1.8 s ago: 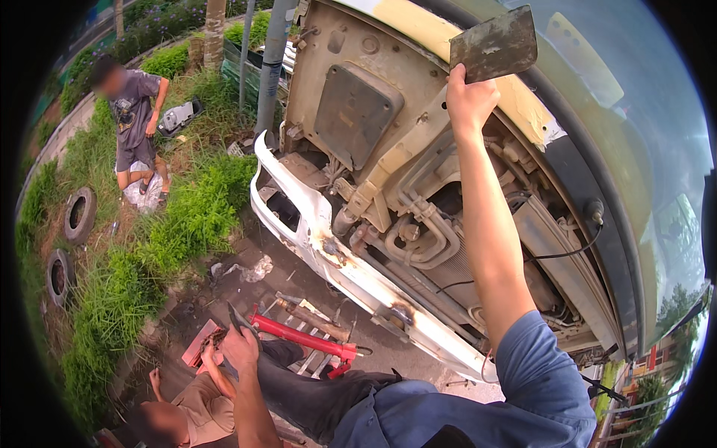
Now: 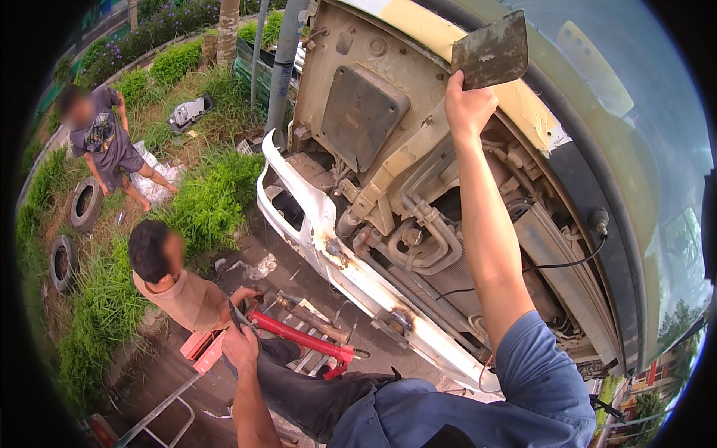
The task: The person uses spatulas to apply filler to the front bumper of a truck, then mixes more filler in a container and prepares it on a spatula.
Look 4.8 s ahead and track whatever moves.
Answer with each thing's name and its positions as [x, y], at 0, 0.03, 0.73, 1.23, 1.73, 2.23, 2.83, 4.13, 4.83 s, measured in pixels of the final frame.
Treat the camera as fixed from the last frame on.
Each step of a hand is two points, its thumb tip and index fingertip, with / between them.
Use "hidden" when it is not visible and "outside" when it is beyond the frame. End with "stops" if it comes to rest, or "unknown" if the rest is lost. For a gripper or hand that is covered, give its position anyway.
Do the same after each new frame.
large dark rectangular metal spatula: [491, 50] [490, 50] [490, 49] [492, 51] [398, 44] [376, 60] [388, 51] [390, 100] [391, 91]
right hand: [459, 73]/[467, 78] [459, 72]/[466, 78] [459, 70]/[466, 76] [462, 71]/[468, 76] [414, 71]/[425, 65] [411, 79]/[421, 73] [412, 73]/[424, 69] [420, 113]/[425, 108] [424, 120]/[425, 121]

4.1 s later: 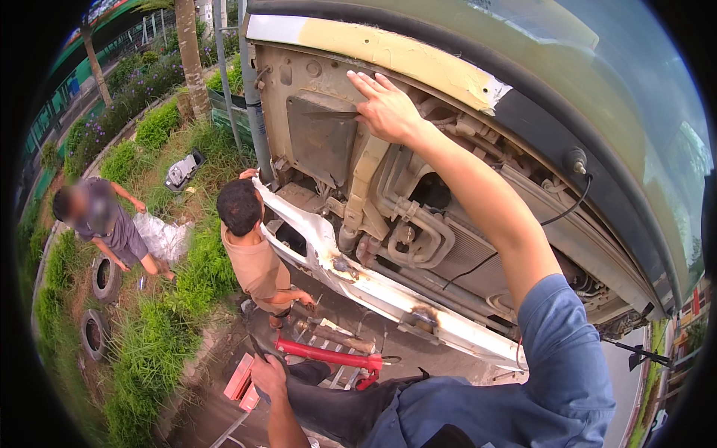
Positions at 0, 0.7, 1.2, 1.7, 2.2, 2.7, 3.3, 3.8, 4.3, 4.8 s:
large dark rectangular metal spatula: [333, 115] [333, 106] [366, 224] [276, 312] [232, 321] [279, 369] [272, 330] [307, 325] [348, 358] [339, 423]
smaller silver spatula with rounded corners: [262, 348] [258, 354] [259, 351] [255, 346] [257, 366] [251, 364] [276, 328] [307, 318] [347, 356] [331, 425]
left hand: [266, 355]/[262, 358] [264, 360]/[259, 363] [265, 360]/[262, 365] [261, 355]/[260, 360] [242, 379]/[241, 366] [243, 378]/[239, 369] [265, 342]/[267, 335] [297, 331]/[297, 329] [327, 374]/[325, 369] [323, 432]/[323, 425]
right hand: [363, 117]/[368, 111] [371, 122]/[373, 123] [382, 227]/[387, 226] [300, 306]/[296, 307] [250, 311]/[250, 316] [231, 219]/[226, 228] [293, 315]/[289, 316] [338, 299]/[328, 304] [366, 330]/[363, 330] [352, 352]/[343, 341]

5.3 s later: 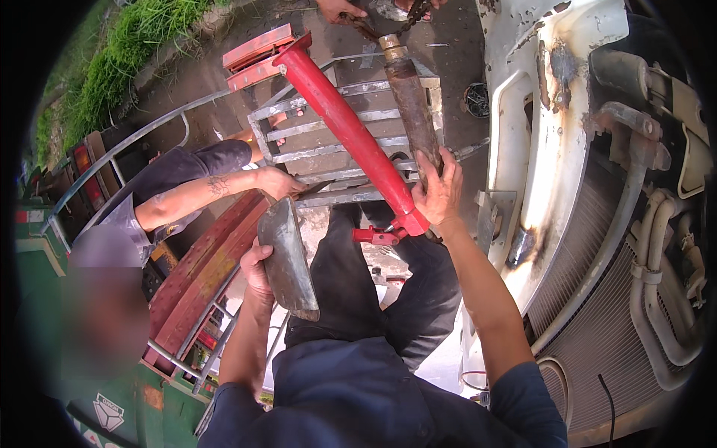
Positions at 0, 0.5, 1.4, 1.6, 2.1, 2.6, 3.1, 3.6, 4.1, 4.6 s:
large dark rectangular metal spatula: [291, 260] [308, 278] [305, 268] [298, 263] [259, 230] [221, 227] [228, 236] [215, 249] [201, 253] [185, 285]
smaller silver spatula with rounded corners: [285, 258] [305, 272] [302, 268] [296, 265] [250, 229] [218, 228] [224, 230] [212, 253] [193, 261] [182, 259]
left hand: [264, 250]/[288, 230] [294, 262]/[305, 251] [295, 273]/[297, 270] [292, 271]/[293, 266] [243, 233]/[245, 225] [222, 232]/[227, 218] [219, 237]/[223, 223] [204, 258]/[205, 245] [183, 264]/[179, 252] [192, 268]/[185, 261]
right hand: [424, 187]/[421, 157] [421, 200]/[432, 170] [392, 266]/[395, 261] [384, 259]/[387, 255] [323, 231]/[332, 223] [263, 231]/[267, 217] [239, 239]/[236, 235] [224, 254]/[217, 243] [211, 260]/[208, 251] [198, 285]/[184, 286]

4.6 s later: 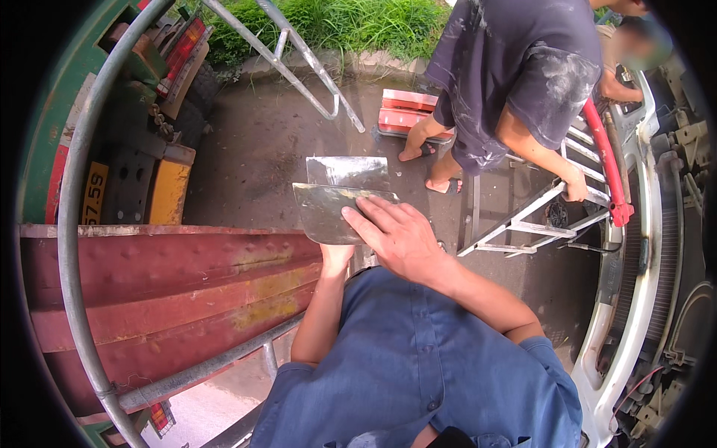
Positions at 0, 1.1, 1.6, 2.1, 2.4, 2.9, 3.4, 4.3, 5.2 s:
large dark rectangular metal spatula: [342, 213] [392, 195] [437, 184] [418, 202] [420, 210] [414, 253] [383, 192] [400, 208] [390, 247]
smaller silver spatula with rounded corners: [347, 176] [333, 191] [333, 172] [348, 180] [374, 189] [413, 207] [361, 188] [381, 227] [402, 266]
left hand: [353, 206]/[340, 189] [320, 185]/[312, 177] [318, 168]/[307, 156] [340, 173]/[331, 163] [371, 184]/[366, 173] [404, 201]/[402, 188] [374, 200]/[373, 195] [379, 234]/[382, 231] [403, 274]/[400, 269]
right hand: [378, 230]/[357, 203] [406, 204]/[401, 185] [435, 192]/[424, 202] [414, 211]/[414, 223] [409, 213]/[419, 233] [402, 206]/[396, 220] [413, 223]/[411, 212] [415, 222]/[409, 227] [445, 216]/[444, 219]

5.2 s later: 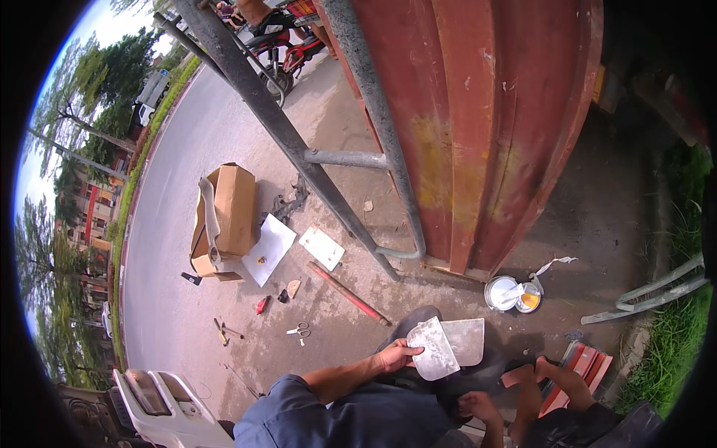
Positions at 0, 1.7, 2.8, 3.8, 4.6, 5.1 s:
large dark rectangular metal spatula: [460, 340] [499, 283] [482, 281] [471, 276] [500, 272] [517, 265]
smaller silver spatula with rounded corners: [432, 348] [468, 289] [474, 294] [459, 296] [489, 294] [504, 289]
round white can lid: [503, 293] [507, 336] [499, 330] stops
long narrow metal stirring blade: hidden [504, 307] [504, 307] [506, 300] [520, 316] [529, 322]
left hand: [422, 347]/[430, 344] [462, 282]/[469, 280] [467, 291]/[470, 290] [454, 286]/[457, 285] [485, 286]/[487, 284] [505, 274]/[506, 276]
right hand: [466, 406]/[464, 404] [504, 352]/[505, 354] [498, 314]/[509, 307] [511, 299]/[511, 298] [529, 337]/[528, 333] [538, 350]/[540, 345]

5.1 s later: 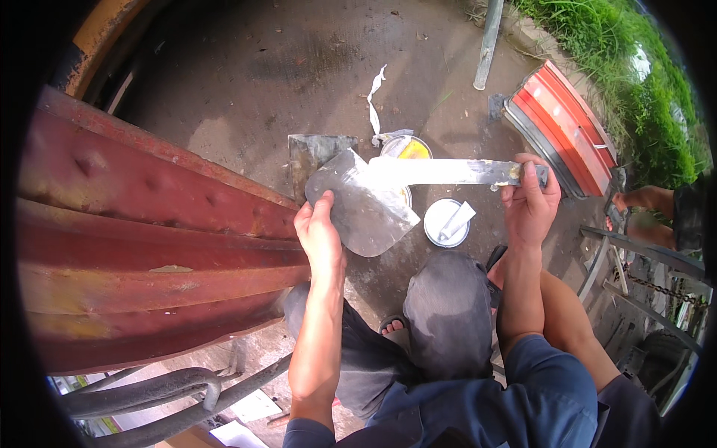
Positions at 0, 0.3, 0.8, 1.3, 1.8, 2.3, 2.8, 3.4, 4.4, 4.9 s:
large dark rectangular metal spatula: [317, 159] [314, 152] [298, 143] [316, 148] [294, 139] [321, 142] [336, 146] [365, 140] [334, 142] [335, 143]
smaller silver spatula with rounded corners: [360, 203] [355, 202] [347, 184] [362, 187] [338, 187] [346, 207] [362, 204] [387, 198] [336, 207] [326, 207]
long narrow metal stirring blade: [459, 171] [424, 182] [438, 186] [511, 160] [470, 174] [396, 202] stops
left hand: [324, 193]/[334, 190] [310, 187]/[320, 182] [306, 172]/[317, 167] [325, 182]/[333, 175] [299, 185]/[309, 176] [298, 194]/[313, 181] [316, 192]/[331, 183] [353, 187]/[365, 180] [300, 193]/[312, 170] [294, 193]/[309, 171]
right hand: [531, 166]/[518, 158] [489, 219]/[487, 210] [498, 259]/[492, 258] [602, 207]/[589, 184] [529, 180]/[517, 174] [439, 173]/[439, 170] [433, 161]/[425, 155] [433, 189]/[414, 181] [474, 226]/[474, 224] [482, 218]/[483, 218]

